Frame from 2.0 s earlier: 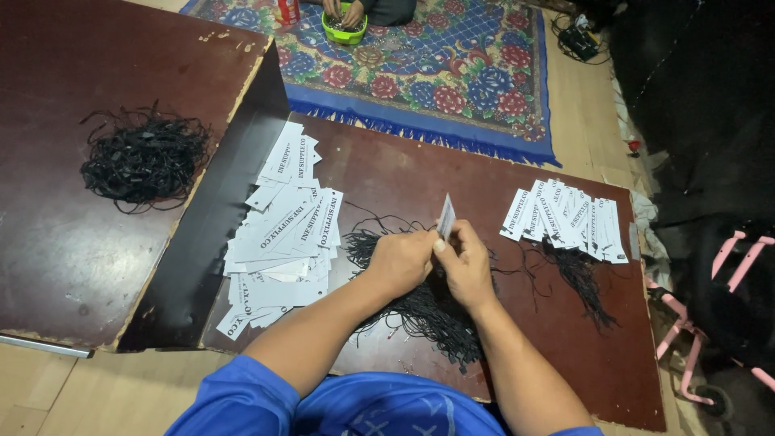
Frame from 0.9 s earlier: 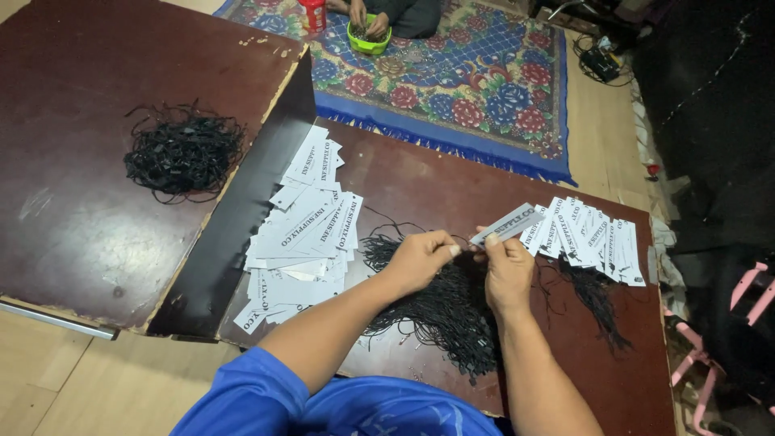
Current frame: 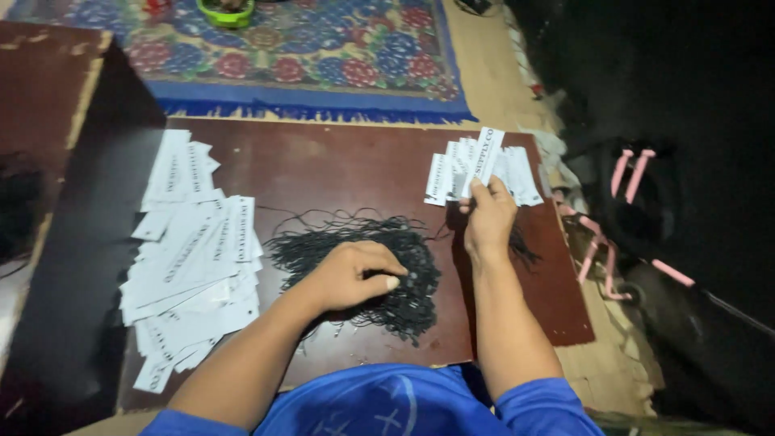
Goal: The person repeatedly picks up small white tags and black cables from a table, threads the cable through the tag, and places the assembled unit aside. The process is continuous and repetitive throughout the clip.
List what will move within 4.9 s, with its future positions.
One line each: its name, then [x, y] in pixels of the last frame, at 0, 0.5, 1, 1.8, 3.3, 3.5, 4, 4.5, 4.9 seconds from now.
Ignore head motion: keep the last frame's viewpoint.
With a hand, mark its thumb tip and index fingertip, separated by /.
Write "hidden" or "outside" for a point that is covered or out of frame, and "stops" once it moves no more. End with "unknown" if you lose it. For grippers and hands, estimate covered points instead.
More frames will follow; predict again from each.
white printed tag: [484, 160] [546, 180] [520, 174] stops
thin black cord: [465, 212] [523, 229] [516, 218] hidden hidden hidden hidden hidden hidden
thin black cord: hidden hidden hidden [412, 219] [405, 207] [401, 206] [377, 224] [377, 215] [374, 218]
left hand: [399, 280]/[405, 276] [371, 241]/[379, 235] [370, 236]/[377, 231] [335, 219]/[339, 210] [387, 265]/[387, 236] [386, 259]/[385, 238] [375, 237]/[372, 233] [355, 222]/[357, 227] [357, 223]/[360, 223]
right hand: [474, 181]/[475, 173] [543, 203]/[558, 189] [526, 198]/[531, 194] [424, 211]/[420, 205] [429, 191]/[421, 185] [424, 191]/[415, 187] [385, 219]/[379, 213] [403, 211]/[398, 207] [406, 210]/[397, 201]

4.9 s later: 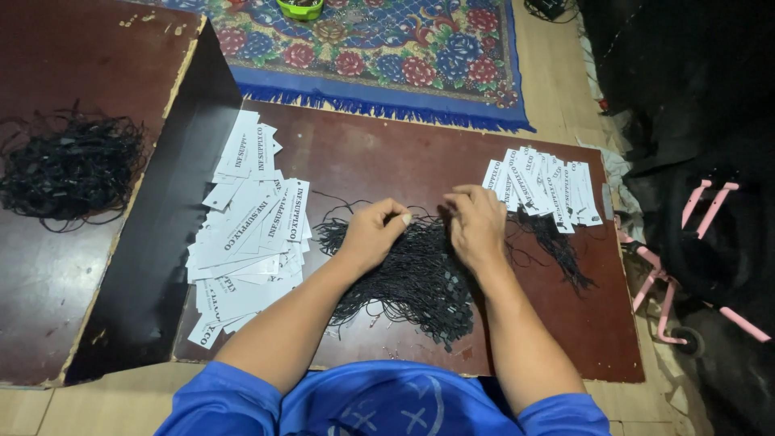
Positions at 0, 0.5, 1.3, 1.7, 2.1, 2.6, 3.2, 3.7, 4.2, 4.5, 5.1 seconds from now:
left hand: [406, 217]/[409, 218] [406, 217]/[407, 218] [411, 220]/[411, 221] [393, 206]/[394, 209] [404, 213]/[402, 218] [411, 222]/[404, 234] [411, 222]/[405, 228] [307, 175]/[295, 174] [297, 203]/[278, 195] [296, 203]/[274, 193] [289, 201]/[278, 198]
right hand: [455, 211]/[447, 201] [441, 209]/[439, 213] [432, 213]/[428, 213] [433, 213]/[431, 213] [419, 225]/[418, 212] [413, 229]/[411, 226] [417, 224]/[415, 227] [422, 219]/[423, 222] stops

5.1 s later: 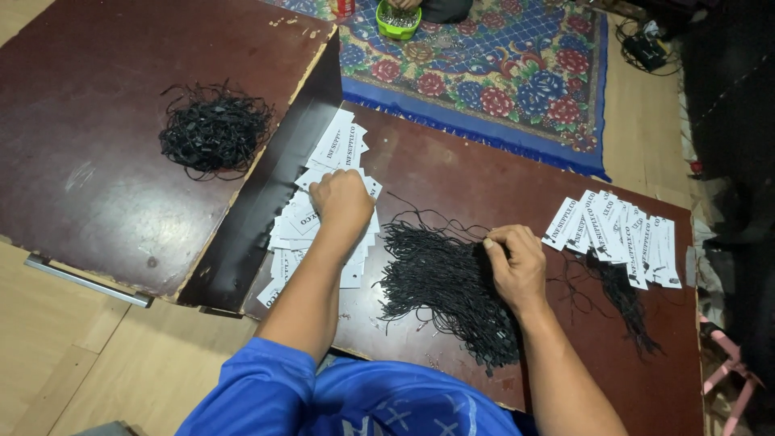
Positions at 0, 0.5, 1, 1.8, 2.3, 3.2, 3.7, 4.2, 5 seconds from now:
white printed tag: [369, 196] [374, 184] [420, 216] [462, 258] [462, 274] [456, 269] [496, 211] [519, 202] [547, 195]
thin black cord: [484, 240] [483, 240] [483, 240] [485, 240] [474, 242] [469, 239] [465, 220] [468, 224] [486, 232]
left hand: [364, 196]/[355, 192] [370, 182]/[369, 190] [426, 200]/[436, 195] [474, 253]/[481, 234] [467, 244]/[469, 244] [463, 239]/[463, 247] [434, 207]/[434, 207] [430, 203]/[426, 201] [449, 236]/[446, 239]
right hand: [488, 238]/[487, 243] [486, 240]/[488, 244] [485, 238]/[486, 243] [485, 238]/[487, 243] [475, 245]/[476, 250] [471, 247]/[469, 239] [502, 234]/[507, 239] [520, 230]/[521, 233] [536, 224]/[537, 226]

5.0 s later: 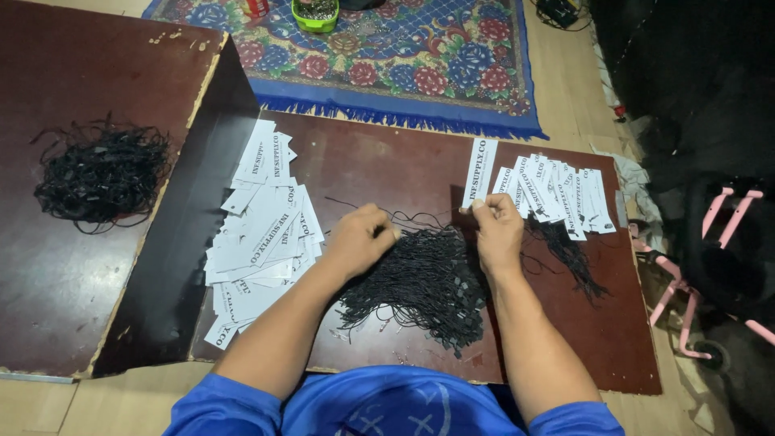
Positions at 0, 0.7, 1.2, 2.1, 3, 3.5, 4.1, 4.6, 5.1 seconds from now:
white printed tag: [480, 172] [507, 168] [561, 170] [592, 194] stops
thin black cord: [430, 219] [478, 224] [533, 225] [587, 237] hidden hidden hidden hidden hidden
thin black cord: hidden hidden hidden hidden [465, 229] [445, 223] [428, 226] [414, 231] [419, 222]
left hand: [393, 231]/[391, 235] [413, 251]/[422, 241] [401, 244]/[411, 232] [399, 236]/[406, 224] [398, 228]/[404, 221] [418, 240]/[422, 212] [409, 231]/[411, 228] [414, 232]/[412, 231] [394, 224]/[393, 222]
right hand: [476, 202]/[477, 203] [500, 199]/[504, 200] [559, 200]/[557, 203] [580, 208]/[593, 201] [469, 230]/[479, 228] [453, 226]/[452, 221] [448, 225]/[446, 221] [411, 238]/[412, 229] [442, 222]/[440, 223]

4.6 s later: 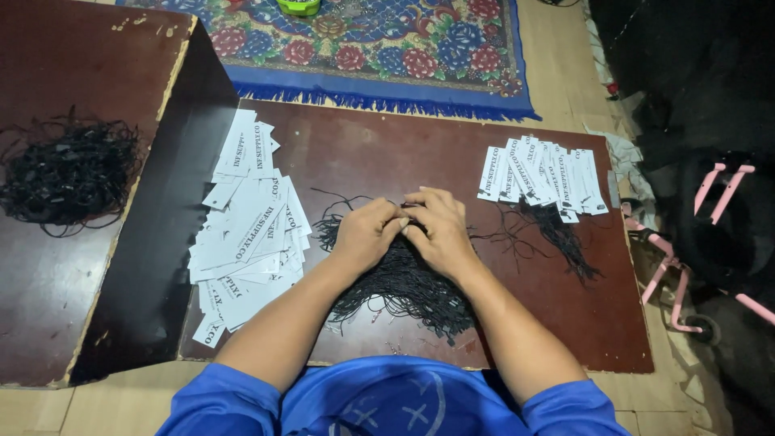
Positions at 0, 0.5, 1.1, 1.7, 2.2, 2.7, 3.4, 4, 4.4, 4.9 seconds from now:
left hand: [404, 219]/[402, 218] [384, 212]/[383, 210] [402, 223]/[403, 214] [396, 215]/[401, 211] [392, 215]/[399, 207] [399, 223]/[411, 212] [403, 225]/[411, 215] [277, 174]/[259, 170] [263, 178]/[246, 176] [244, 173]/[244, 178]
right hand: [402, 226]/[402, 217] [433, 209]/[431, 210] [404, 230]/[400, 225] [413, 220]/[416, 225] [414, 216]/[415, 213] [406, 230]/[408, 229] [406, 230]/[411, 231] [417, 216]/[420, 219] stops

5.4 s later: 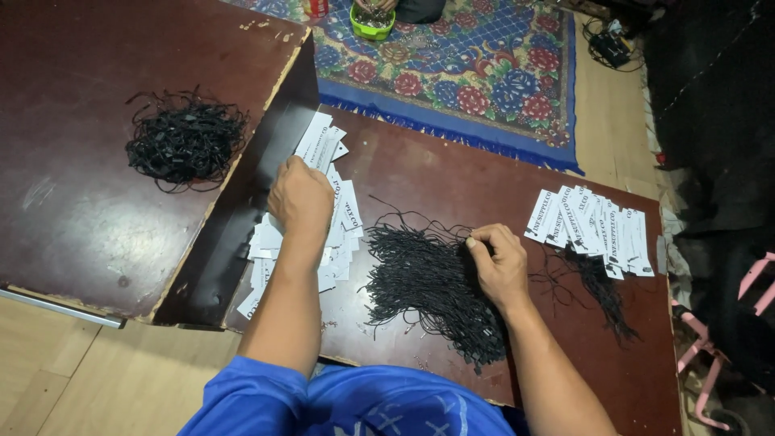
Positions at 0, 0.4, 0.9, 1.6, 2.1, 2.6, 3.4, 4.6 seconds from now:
white printed tag: [322, 151] [338, 155] [429, 225] [446, 238] [438, 252] [442, 258] [435, 270] [450, 235]
thin black cord: [466, 237] [467, 238] [459, 246] [458, 253] [466, 238] [467, 239] [457, 243] [452, 250]
left hand: [307, 171]/[306, 176] [319, 169]/[318, 171] [410, 219]/[416, 202] [441, 222]/[450, 204] [448, 235]/[461, 224] [452, 244]/[464, 231] [450, 246]/[453, 245] [434, 228]/[438, 228]
right hand: [469, 239]/[471, 243] [470, 238]/[472, 242] [460, 246]/[462, 248] [454, 254]/[454, 251] [470, 239]/[467, 242] [468, 240]/[469, 243] [456, 248]/[460, 253] [464, 247]/[466, 249]

